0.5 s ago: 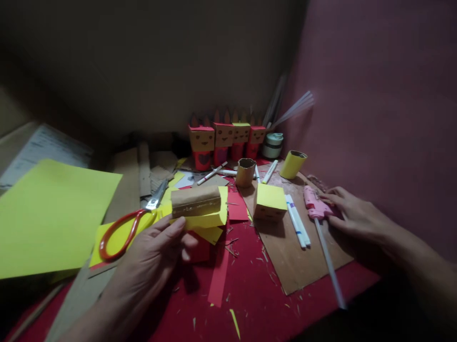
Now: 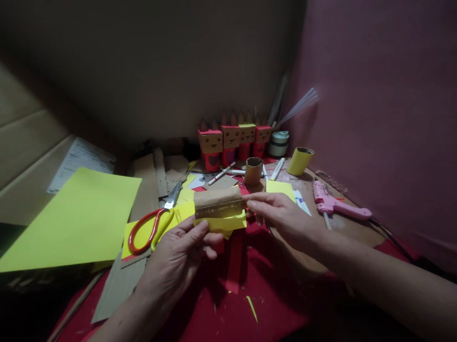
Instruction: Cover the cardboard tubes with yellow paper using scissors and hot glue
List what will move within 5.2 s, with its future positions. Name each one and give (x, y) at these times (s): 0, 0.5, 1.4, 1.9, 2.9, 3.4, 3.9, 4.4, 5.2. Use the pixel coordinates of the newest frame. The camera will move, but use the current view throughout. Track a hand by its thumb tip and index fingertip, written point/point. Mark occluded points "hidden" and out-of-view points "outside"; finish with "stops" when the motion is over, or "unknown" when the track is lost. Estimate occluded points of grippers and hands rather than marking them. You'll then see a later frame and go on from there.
brown cardboard tube: (218, 201) (226, 202) (221, 203) (219, 204) (219, 205) (219, 204) (217, 206) (221, 209) (213, 213)
left hand: (210, 222)/(215, 215) (212, 226)/(210, 207) (210, 220)/(203, 211) (210, 221)/(205, 216) (212, 220)/(206, 218) (213, 220)/(207, 219) (211, 221)/(208, 220) (220, 228)/(217, 216) (219, 224)/(215, 208)
right hand: (245, 204)/(238, 210) (241, 196)/(249, 211) (236, 198)/(242, 217) (234, 202)/(240, 219) (231, 213)/(234, 221) (231, 212)/(230, 218) (230, 213)/(224, 211) (225, 223)/(220, 203) (229, 222)/(216, 211)

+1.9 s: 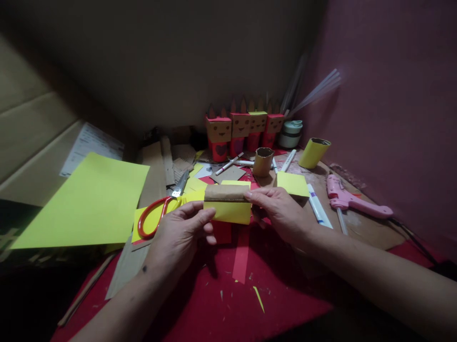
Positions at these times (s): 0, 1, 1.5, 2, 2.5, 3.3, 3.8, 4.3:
brown cardboard tube: (228, 194) (227, 195) (227, 194) (225, 196) (230, 199) (222, 203) (229, 205) (233, 197)
yellow paper strip: (228, 211) (228, 211) (228, 211) (226, 211) (231, 214) (228, 218) (230, 221) (233, 212)
left hand: (218, 211)/(212, 206) (220, 210)/(213, 207) (221, 210)/(214, 208) (220, 211)/(216, 210) (228, 218)/(225, 206) (227, 214)/(223, 198) (230, 219)/(232, 205) (223, 215)/(224, 199)
right hand: (244, 192)/(249, 210) (240, 203)/(242, 212) (239, 202)/(239, 209) (240, 203)/(233, 202) (234, 213)/(229, 193) (239, 213)/(226, 201) (234, 221)/(225, 204) (245, 206)/(231, 194)

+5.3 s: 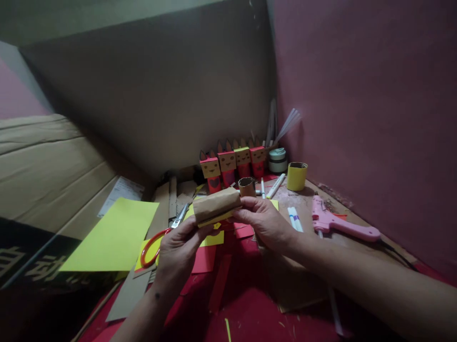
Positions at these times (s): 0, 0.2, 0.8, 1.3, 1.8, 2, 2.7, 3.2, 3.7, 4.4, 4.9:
brown cardboard tube: (217, 204) (215, 211) (220, 216) (223, 220) (223, 218) (222, 220) (221, 227) (218, 226) (223, 222) (219, 231) (225, 234)
yellow paper strip: (218, 219) (215, 226) (222, 230) (226, 194) (226, 199) (224, 198) (222, 215) (220, 221) (223, 221) (220, 234) (232, 260)
left hand: (216, 226)/(213, 217) (210, 233)/(210, 225) (216, 228)/(223, 222) (223, 232)/(232, 227) (224, 237)/(228, 229) (223, 237)/(229, 229) (224, 238)/(227, 231) (224, 242)/(224, 235) (226, 242)/(223, 243) (221, 240)/(220, 237) (199, 224)/(199, 217)
right hand: (229, 213)/(223, 203) (230, 225)/(222, 214) (231, 229)/(229, 235) (230, 237)/(223, 231) (232, 236)/(224, 227) (229, 250)/(223, 231) (230, 248)/(221, 237) (231, 248)/(223, 237) (234, 233)/(228, 223) (230, 244)/(229, 245) (238, 235)/(239, 232)

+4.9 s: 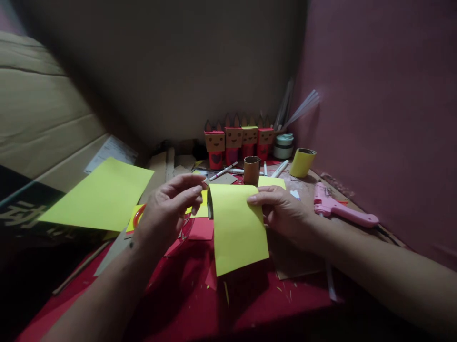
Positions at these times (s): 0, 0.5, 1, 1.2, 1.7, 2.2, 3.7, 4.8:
brown cardboard tube: (232, 201) (227, 206) (229, 210) (229, 211) (229, 230) (223, 210) (232, 224) (233, 231)
yellow paper strip: (238, 226) (253, 230) (252, 222) (254, 225) (256, 241) (224, 195) (232, 222) (233, 229)
left hand: (206, 187)/(206, 181) (218, 202)/(225, 188) (216, 204)/(224, 198) (215, 207)/(228, 199) (220, 214)/(236, 223) (222, 204)/(222, 191) (232, 216)/(229, 209) (228, 219)/(230, 214)
right hand: (247, 203)/(246, 201) (250, 207)/(244, 205) (250, 211)/(240, 203) (249, 213)/(242, 206) (243, 221)/(238, 220) (241, 211)/(239, 200) (239, 213)/(227, 209) (237, 226)/(225, 209)

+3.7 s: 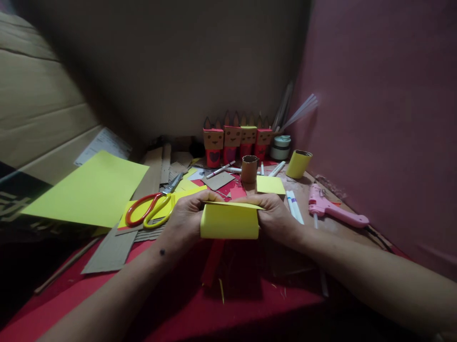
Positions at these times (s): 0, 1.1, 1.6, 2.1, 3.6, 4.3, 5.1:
brown cardboard tube: (229, 221) (231, 228) (234, 231) (234, 231) (226, 232) (230, 224) (228, 226)
yellow paper strip: (229, 219) (231, 227) (235, 229) (234, 230) (226, 229) (231, 222) (229, 223)
left hand: (229, 214)/(227, 207) (226, 217)/(228, 211) (228, 216)/(227, 215) (227, 217)/(228, 214) (221, 219)/(209, 200) (210, 212)/(217, 210) (209, 216)/(215, 213)
right hand: (237, 210)/(225, 207) (234, 223)/(224, 206) (238, 224)/(225, 210) (239, 221)/(224, 210) (236, 223)/(224, 203) (240, 225)/(233, 191) (244, 225)/(231, 191)

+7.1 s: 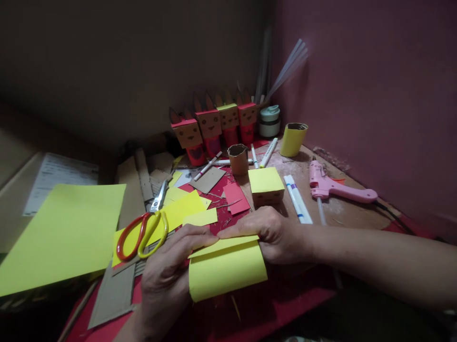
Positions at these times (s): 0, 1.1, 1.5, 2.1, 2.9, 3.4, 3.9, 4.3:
brown cardboard tube: (227, 271) (216, 255) (218, 256) (222, 259) (215, 247) (213, 244) (214, 230) (216, 224)
yellow paper strip: (227, 268) (214, 253) (215, 254) (222, 254) (214, 241) (212, 236) (214, 223) (216, 218)
left hand: (209, 252)/(218, 247) (199, 241)/(207, 236) (202, 243)/(210, 238) (199, 244)/(209, 234) (185, 246)/(196, 235) (183, 244)/(198, 232) (190, 250)/(201, 223) (196, 239)/(206, 234)
right hand: (239, 248)/(215, 245) (241, 231)/(214, 221) (242, 229)/(212, 233) (239, 231)/(214, 231) (238, 230)/(215, 221) (243, 223)/(217, 216) (229, 239)/(220, 210) (230, 230)/(224, 217)

